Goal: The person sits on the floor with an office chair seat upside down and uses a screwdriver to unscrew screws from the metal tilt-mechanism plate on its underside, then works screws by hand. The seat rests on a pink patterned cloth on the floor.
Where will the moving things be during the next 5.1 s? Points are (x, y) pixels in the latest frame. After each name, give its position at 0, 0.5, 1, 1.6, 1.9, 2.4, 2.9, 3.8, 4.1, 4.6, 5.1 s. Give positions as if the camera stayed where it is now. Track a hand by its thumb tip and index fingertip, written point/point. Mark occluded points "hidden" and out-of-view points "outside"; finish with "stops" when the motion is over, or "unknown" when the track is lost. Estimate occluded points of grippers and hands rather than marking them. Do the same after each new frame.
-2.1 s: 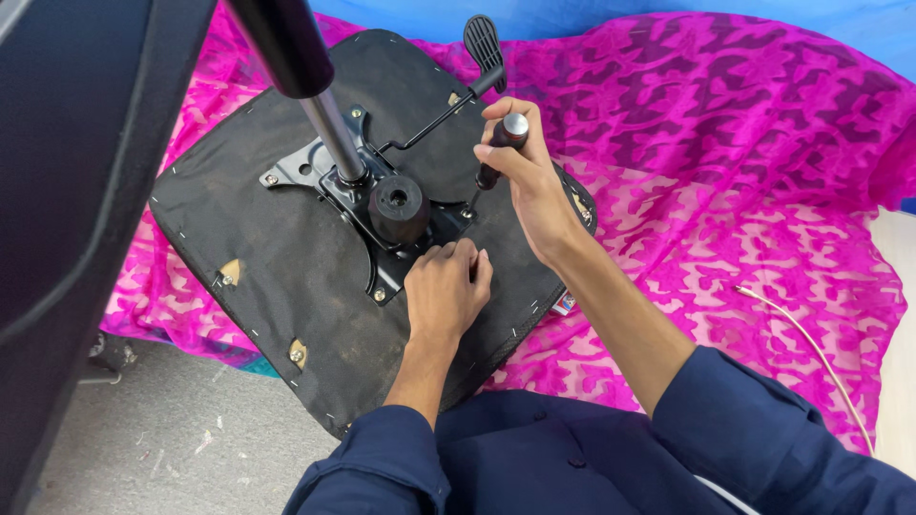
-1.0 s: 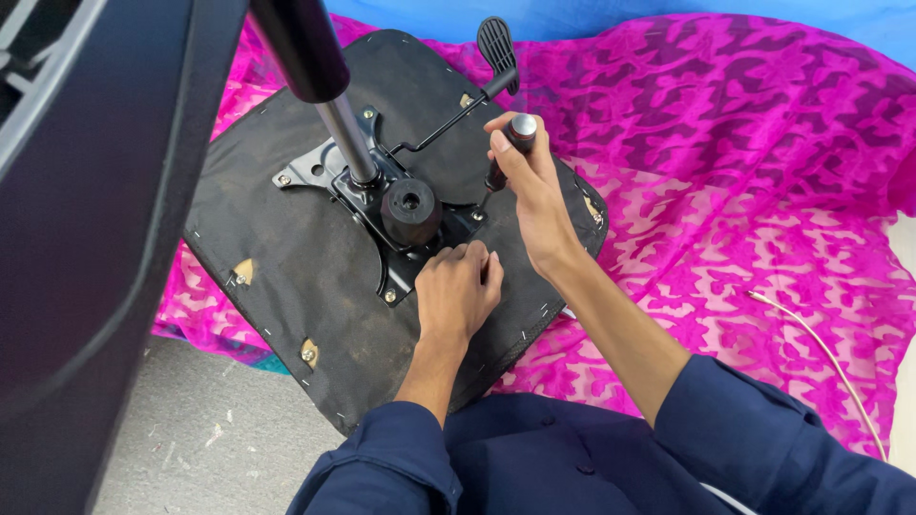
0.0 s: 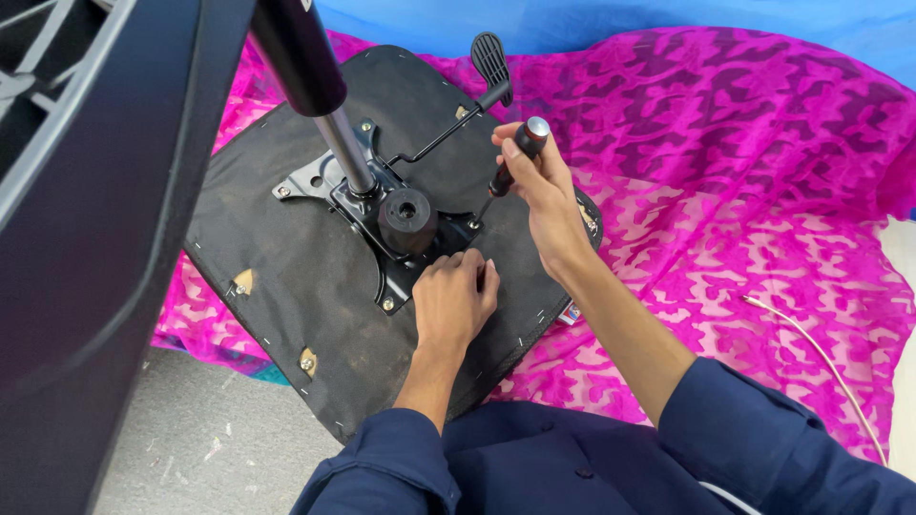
black and red screwdriver: (511, 167) (527, 183) (508, 166) (501, 173) (477, 181) (509, 192) (505, 187) (478, 253) (441, 269) (434, 268) (433, 266)
left hand: (490, 263)/(477, 274) (489, 265)/(474, 277) (489, 264)/(475, 276) (488, 263)/(473, 278) (488, 262)/(473, 276) (489, 259)/(474, 271) (483, 237)/(472, 191) (375, 320)/(370, 302) stops
right hand: (508, 147)/(501, 134) (504, 147)/(531, 150) (490, 162)/(506, 146) (479, 188)/(490, 150) (455, 198)/(454, 178) (462, 189)/(495, 189) (469, 181)/(483, 171) (449, 247)/(458, 256) (393, 289)/(413, 281) (387, 289)/(407, 282) (386, 287)/(409, 280)

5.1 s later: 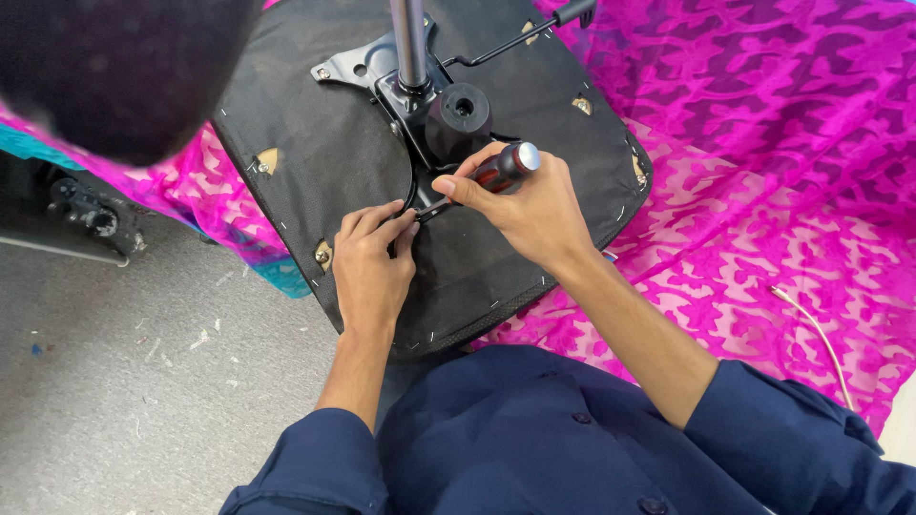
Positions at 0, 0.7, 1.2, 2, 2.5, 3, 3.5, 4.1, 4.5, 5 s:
black and red screwdriver: (490, 175) (462, 162) (468, 164) (471, 173) (436, 173) (373, 192) (390, 192) (393, 185) (385, 179) (399, 172)
left hand: (410, 225)/(410, 213) (413, 225)/(408, 213) (409, 223)/(404, 212) (409, 224)/(402, 210) (432, 200)/(411, 175) (399, 197)/(336, 146) (439, 155)/(401, 154) (437, 153)/(409, 135) (423, 155)/(403, 131) (438, 168)/(432, 137)
right hand: (439, 184)/(460, 186) (410, 176)/(442, 176) (418, 180)/(443, 177) (420, 189)/(446, 184) (403, 210)/(437, 191) (457, 228)/(453, 208) (461, 234)/(468, 229) (466, 226)/(467, 224) stops

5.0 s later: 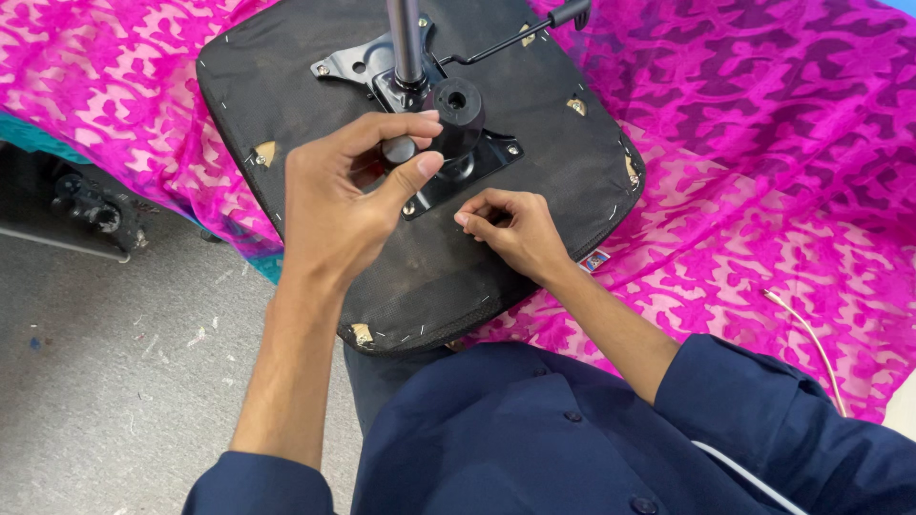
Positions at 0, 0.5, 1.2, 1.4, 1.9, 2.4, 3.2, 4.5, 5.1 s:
black and red screwdriver: (398, 160) (421, 180) (443, 164) (438, 165) (393, 138) (391, 167) (382, 146) (385, 158) (363, 150)
left hand: (436, 157)/(431, 126) (440, 112)/(440, 185) (501, 146)/(461, 200) (476, 181)/(466, 207) (428, 72)/(429, 135) (431, 106)/(410, 171) (415, 87)/(406, 127) (401, 111)/(410, 167) (377, 100)/(386, 134)

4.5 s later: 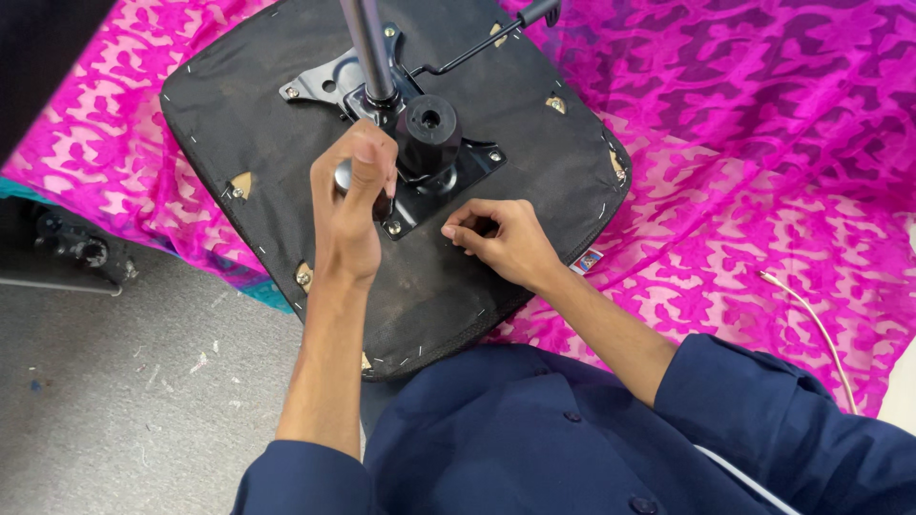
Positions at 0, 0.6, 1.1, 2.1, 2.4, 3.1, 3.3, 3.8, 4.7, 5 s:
black and red screwdriver: (356, 187) (333, 180) (366, 182) (358, 165) (375, 154) (357, 176) (370, 167) (361, 170) (444, 155) (395, 196)
left hand: (366, 140)/(384, 191) (341, 129)/(355, 159) (399, 125)/(388, 187) (408, 135)/(389, 180) (415, 124)/(389, 135) (351, 93)/(380, 169) (366, 98)/(383, 173) (375, 110)/(369, 182) (502, 128)/(466, 181) (410, 128)/(412, 201)

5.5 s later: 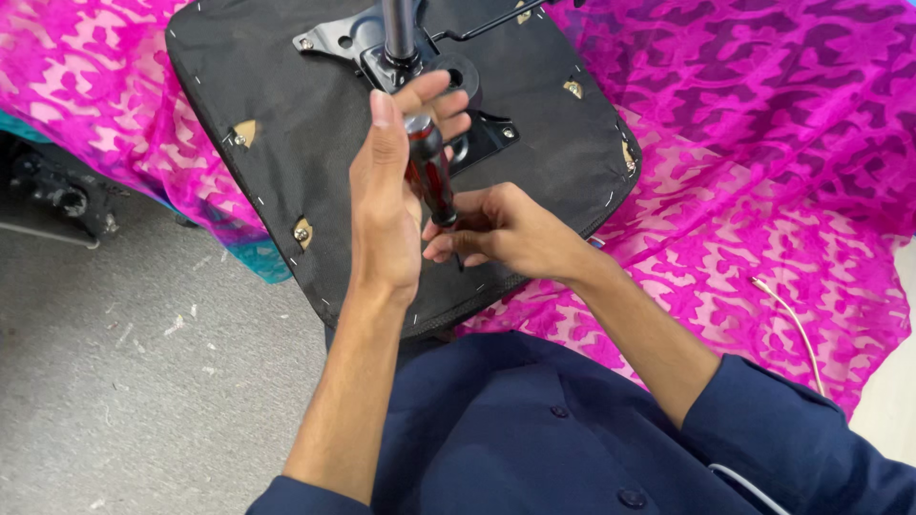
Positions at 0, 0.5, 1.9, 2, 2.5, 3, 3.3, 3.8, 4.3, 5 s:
black and red screwdriver: (435, 186) (481, 132) (382, 234) (376, 238) (368, 248) (358, 278) (346, 284) (337, 300) (335, 287) (360, 278)
left hand: (367, 103)/(438, 93) (362, 207)/(365, 193) (330, 305)/(320, 281) (331, 306)/(324, 283) (331, 304)/(325, 283) (303, 280)/(299, 256) (264, 246)/(338, 257) (307, 242)/(349, 310) (358, 255)/(366, 305) (359, 232)/(352, 293)
right hand: (444, 241)/(429, 236) (449, 186)/(444, 188) (358, 288)/(354, 273) (354, 292)/(350, 276) (347, 302)/(344, 288) (343, 319)/(351, 304) (355, 317)/(359, 290) (359, 314)/(379, 303) (363, 309)/(364, 300) (357, 308)/(383, 296)

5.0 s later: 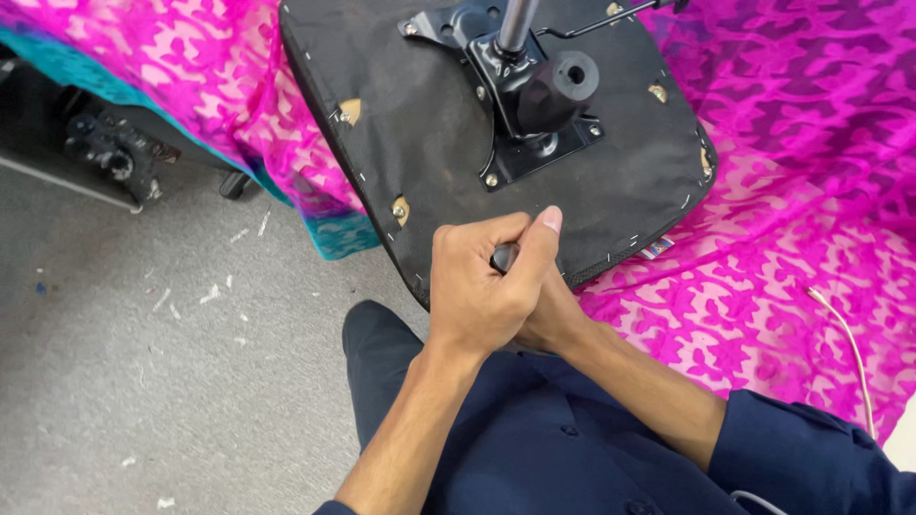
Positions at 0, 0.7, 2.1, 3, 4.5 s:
black and red screwdriver: (502, 260) (497, 239) (490, 283) (464, 283) (438, 297)
left hand: (549, 216)/(525, 270) (553, 220)/(519, 240) (542, 267)/(499, 311) (504, 255)/(498, 307) (459, 253)/(444, 297)
right hand: (473, 290)/(499, 281) (464, 253)/(482, 247) (462, 319)/(475, 297) (462, 311)/(469, 309) (446, 309)/(462, 317)

